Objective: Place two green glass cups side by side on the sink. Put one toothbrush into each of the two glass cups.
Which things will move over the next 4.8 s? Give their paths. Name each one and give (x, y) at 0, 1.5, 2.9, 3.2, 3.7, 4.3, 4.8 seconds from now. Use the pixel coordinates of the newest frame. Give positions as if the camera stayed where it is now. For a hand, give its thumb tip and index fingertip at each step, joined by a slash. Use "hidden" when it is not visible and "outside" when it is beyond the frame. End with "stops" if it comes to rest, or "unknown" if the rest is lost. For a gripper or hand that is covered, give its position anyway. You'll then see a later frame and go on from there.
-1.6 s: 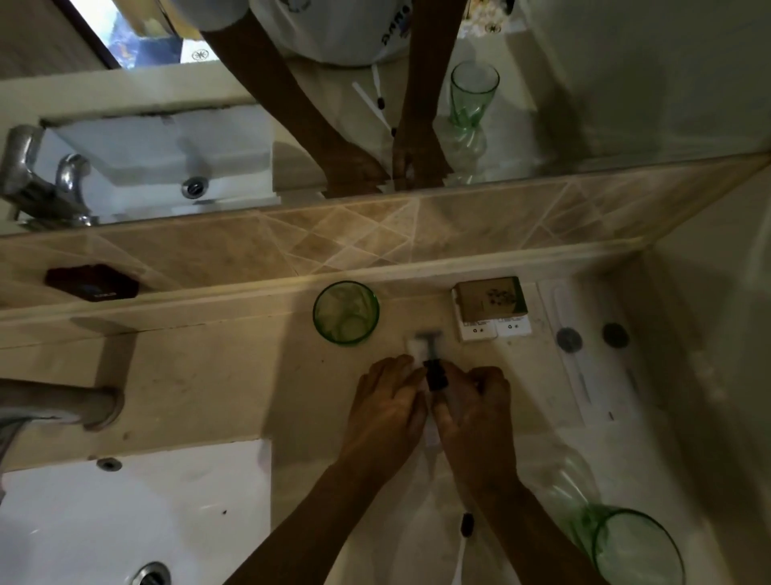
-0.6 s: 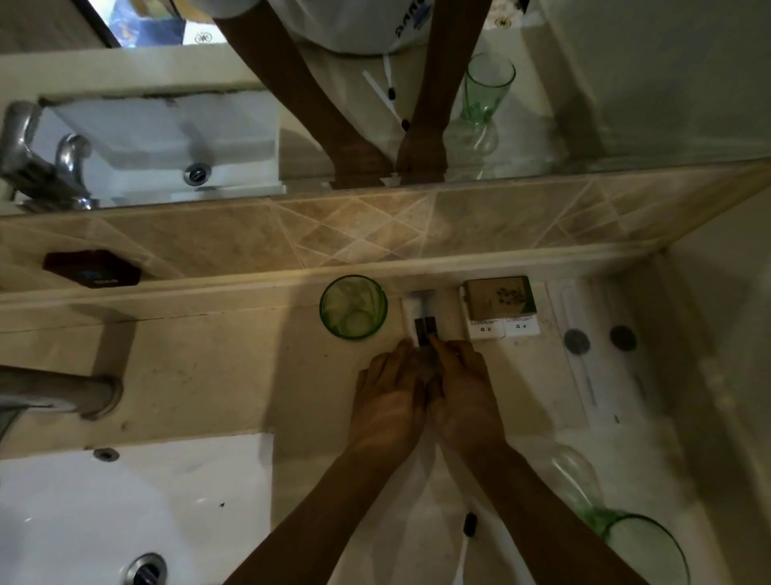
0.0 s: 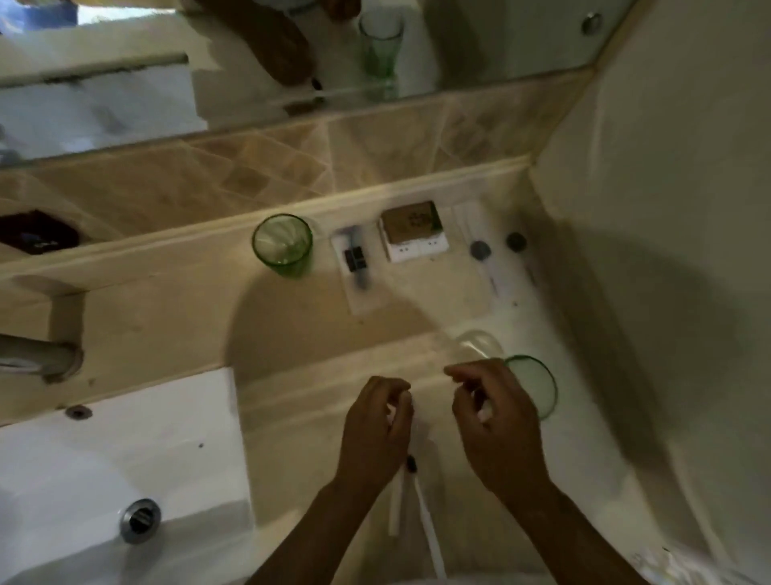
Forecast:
green glass cup: (530, 386) (302, 394) (215, 272) (216, 268) (216, 264) stops
left hand: (408, 392)/(413, 390) (269, 433)/(267, 418) (189, 303)/(184, 281) (185, 298)/(182, 278) (189, 296)/(181, 277) (310, 406)/(297, 365) (319, 408)/(301, 360)
right hand: (473, 390)/(461, 373) (326, 432)/(328, 386) (233, 313)/(234, 266) (232, 310)/(239, 260) (228, 309)/(246, 260) (390, 410)/(388, 398) (417, 496)/(433, 499)

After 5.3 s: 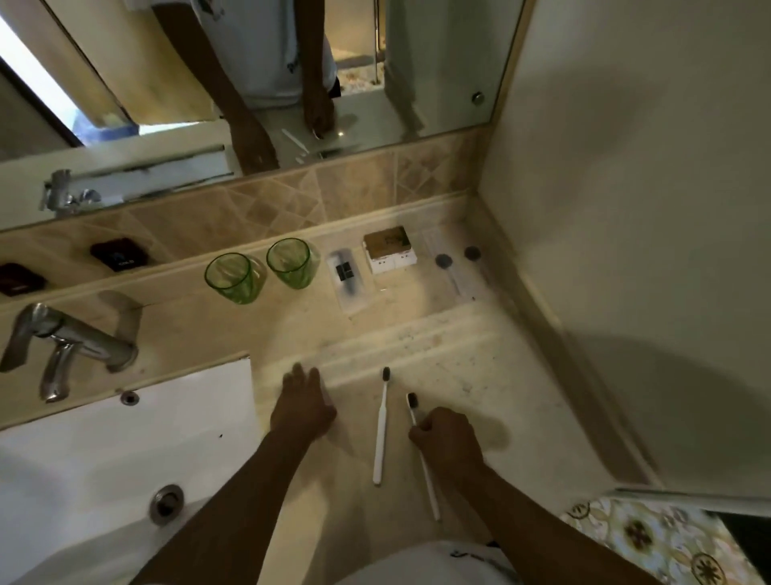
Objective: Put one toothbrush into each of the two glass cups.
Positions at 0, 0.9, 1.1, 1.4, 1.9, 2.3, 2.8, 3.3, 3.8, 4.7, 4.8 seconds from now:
white toothbrush with black bristles: (425, 458) (355, 254) (334, 223) (309, 229) (306, 238) (302, 236) (303, 236) (301, 235) stops
white toothbrush with black bristles: (382, 427) (382, 427) (382, 427) (382, 427) (382, 427) (382, 427) (382, 427) (382, 427) (382, 427) (271, 267) (257, 245)
left hand: (331, 403)/(310, 366) (313, 362)/(294, 337) stops
right hand: (412, 429)/(421, 435) (358, 231)/(360, 235) (329, 223)/(331, 223) (304, 227)/(307, 231) (299, 238)/(304, 243) (298, 237)/(302, 238) (302, 238)/(305, 242) (303, 240)/(306, 243) (382, 351)/(396, 369) (263, 260)/(268, 259) (251, 244)/(256, 245)

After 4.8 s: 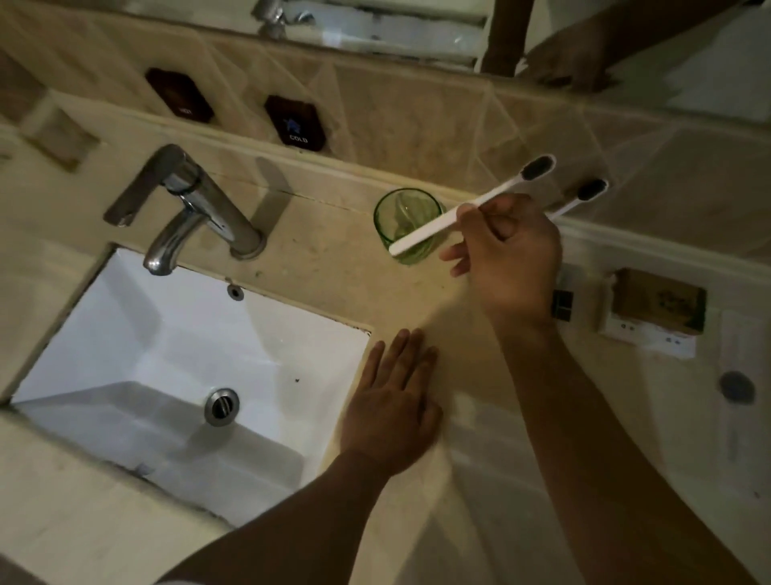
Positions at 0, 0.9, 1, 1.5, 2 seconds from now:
white toothbrush with black bristles: (470, 207) (444, 204) stops
right hand: (467, 207)/(472, 212) (443, 197)/(440, 217) (441, 195)/(440, 218) (441, 197)/(441, 221) (459, 209)/(458, 238)

